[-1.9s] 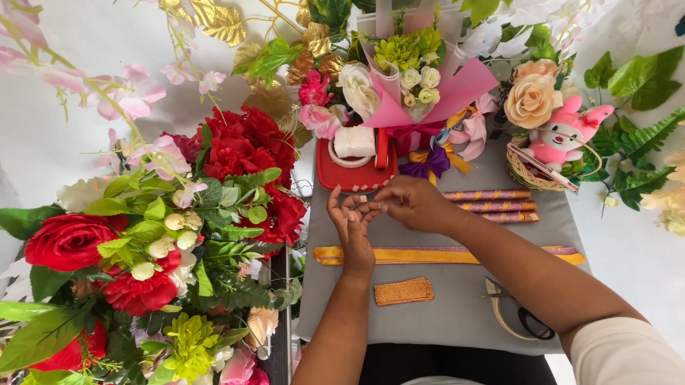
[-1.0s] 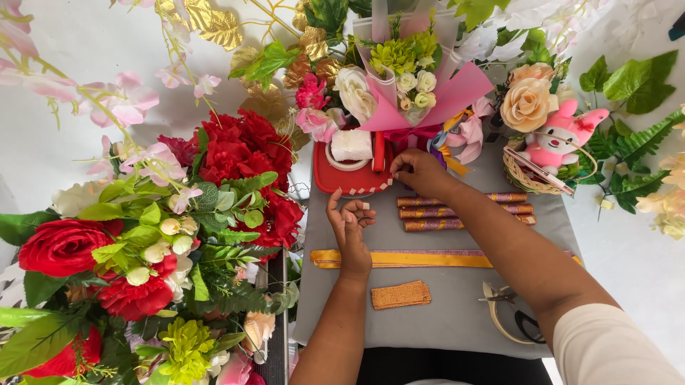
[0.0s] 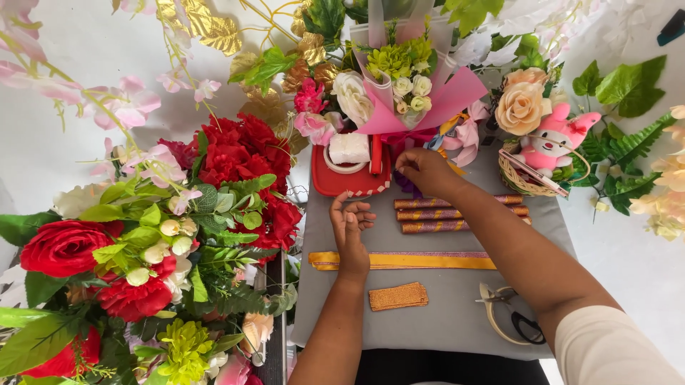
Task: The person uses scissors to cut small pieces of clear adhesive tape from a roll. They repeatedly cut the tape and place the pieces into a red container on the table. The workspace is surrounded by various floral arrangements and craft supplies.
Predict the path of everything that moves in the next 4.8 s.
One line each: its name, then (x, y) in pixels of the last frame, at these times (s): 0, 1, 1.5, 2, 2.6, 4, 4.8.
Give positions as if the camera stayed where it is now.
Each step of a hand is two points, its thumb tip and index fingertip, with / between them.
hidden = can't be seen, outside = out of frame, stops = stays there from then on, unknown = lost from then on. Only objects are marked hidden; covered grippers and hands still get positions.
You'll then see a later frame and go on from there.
black-handled scissors: (513, 313) (513, 313) (513, 313) (513, 313) (513, 313) (534, 318) (541, 336)
thin roll of adhesive tape: (512, 320) (512, 320) (512, 320) (512, 320) (512, 320) (523, 319) (549, 319)
left hand: (349, 213)/(348, 194) (359, 213)/(381, 201) (353, 208)/(365, 195) (354, 208)/(365, 195) (414, 233)/(417, 222) (494, 296)/(500, 295) (500, 293)/(507, 294)
right hand: (402, 170)/(397, 169) (388, 202)/(381, 201) (393, 162)/(392, 160) (390, 162)/(396, 159) (526, 282)/(514, 265) (549, 339)/(536, 308) (555, 352)/(543, 327)

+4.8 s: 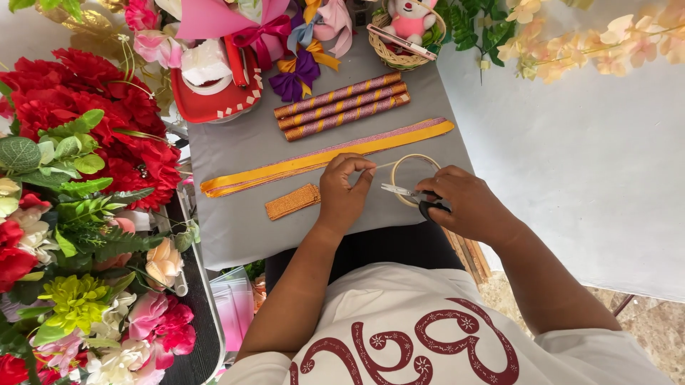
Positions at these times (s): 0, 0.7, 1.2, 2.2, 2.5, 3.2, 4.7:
black-handled scissors: (417, 198) (431, 174) (421, 180) (366, 182) (367, 181) (398, 180) (371, 176)
thin roll of adhesive tape: (416, 180) (439, 167) (433, 183) hidden hidden (427, 188) (427, 188)
left hand: (370, 169)/(374, 167) (372, 190)/(377, 193) (357, 188)/(357, 173) (356, 185)/(361, 183) (356, 186)/(360, 184) (362, 186)/(357, 169) (358, 183)/(335, 147)
right hand: (430, 208)/(418, 190) (433, 190)/(432, 167) (434, 194)/(422, 169) (399, 180)/(387, 177) (403, 177)/(391, 176) (409, 193)/(398, 171) (402, 172)/(391, 172)

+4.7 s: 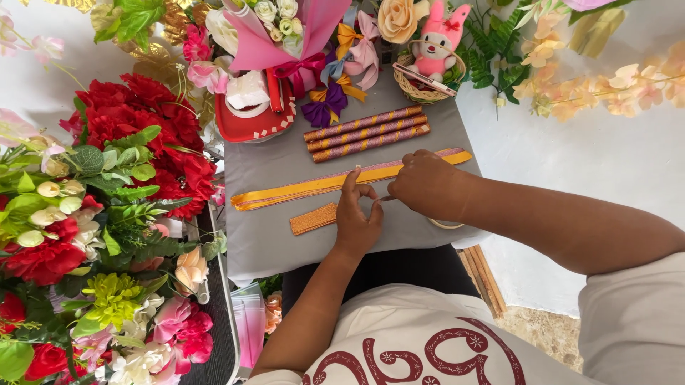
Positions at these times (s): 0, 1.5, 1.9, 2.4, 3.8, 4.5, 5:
black-handled scissors: (390, 198) (395, 196) (393, 196) (420, 192) (404, 198) (429, 192) (399, 199)
left hand: (377, 204)/(359, 170) (381, 203)/(333, 166) (378, 205)/(332, 165) (375, 206)/(340, 169) (386, 208)/(370, 166) (382, 207)/(362, 166) (382, 204)/(361, 166)
right hand: (420, 195)/(409, 195) (400, 205)/(393, 184) (400, 207)/(391, 187) (432, 197)/(414, 183) (417, 205)/(408, 194) (441, 202)/(423, 183) (416, 195)/(404, 192)

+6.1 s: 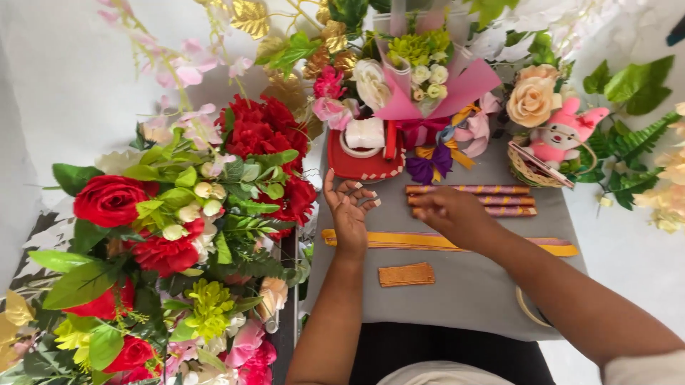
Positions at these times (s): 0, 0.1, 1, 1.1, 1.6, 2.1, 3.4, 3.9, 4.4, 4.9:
left hand: (347, 197)/(331, 172) (342, 199)/(325, 174) (338, 194)/(323, 178) (336, 195)/(322, 178) (334, 193)/(318, 180) (336, 193)/(319, 181) (335, 192)/(340, 191) (336, 189)/(343, 181) (329, 192)/(325, 182) (330, 191)/(330, 185)
right hand: (419, 213)/(415, 204) (391, 202)/(389, 190) (360, 173)/(361, 171) (363, 170)/(355, 162) (357, 185)/(355, 187) (352, 172)/(352, 172) (339, 166)/(344, 164) (347, 183)/(341, 180) (339, 163)/(341, 160) (332, 156)/(334, 145)

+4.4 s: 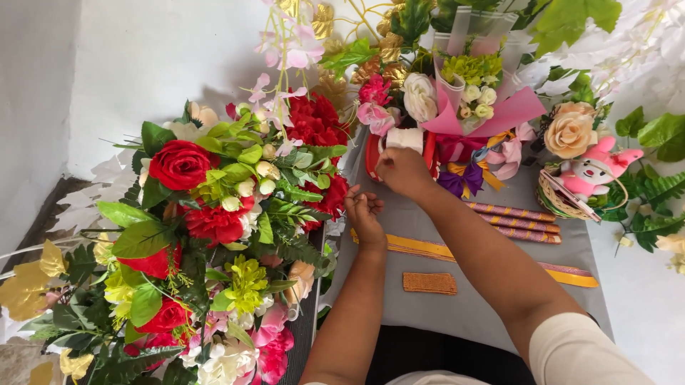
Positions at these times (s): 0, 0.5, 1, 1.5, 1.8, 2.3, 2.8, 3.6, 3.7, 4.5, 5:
black-handled scissors: hidden (567, 320) (567, 320) (567, 320) (567, 320) (555, 321) (585, 340) (576, 356) (572, 349) (613, 336) (574, 316)
thin roll of adhesive tape: hidden (564, 327) (564, 327) (564, 327) (564, 327) (564, 327) (566, 333) (569, 330) (570, 330) (615, 324) (605, 329)
left hand: (362, 197)/(358, 187) (363, 197)/(363, 191) (546, 367)/(551, 365) outside (545, 347)/(539, 341) (528, 304)/(545, 290) (542, 307)/(552, 303) (543, 302)/(543, 302) (541, 303)/(544, 303) (565, 317)/(564, 316) (525, 307)/(527, 306)
right hand: (376, 171)/(377, 168) (369, 163)/(371, 153) outside outside (547, 354)/(522, 352) (565, 342)/(559, 310) (592, 358)/(576, 329) (588, 367)/(571, 339) (586, 365)/(572, 341) (612, 355)/(612, 326) (573, 333)/(575, 308)

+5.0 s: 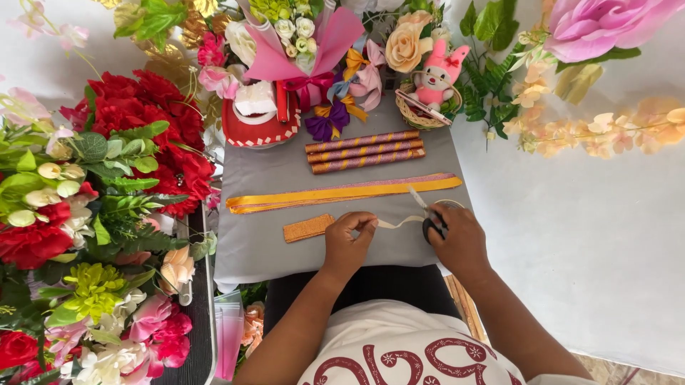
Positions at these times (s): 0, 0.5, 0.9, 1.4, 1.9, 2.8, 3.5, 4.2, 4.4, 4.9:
black-handled scissors: (430, 215) (384, 215) (414, 217) (395, 218) (392, 220) (403, 219) (390, 223) (410, 227) (415, 223) (394, 222)
left hand: (376, 220)/(378, 219) (373, 221)/(373, 219) (366, 218)/(368, 218) (369, 220)/(372, 222) (365, 220)/(366, 218) (368, 228)/(358, 199) (367, 227)/(350, 194) (378, 228)/(367, 190) (373, 227)/(351, 185) (373, 226)/(348, 185)
right hand: (431, 230)/(430, 208) (388, 226)/(380, 205) (430, 225)/(415, 206) (417, 225)/(407, 216) (421, 222)/(408, 218) (422, 223)/(405, 211) (423, 227)/(407, 223) (422, 246)/(408, 229) (433, 229)/(416, 215) (425, 225)/(407, 219)

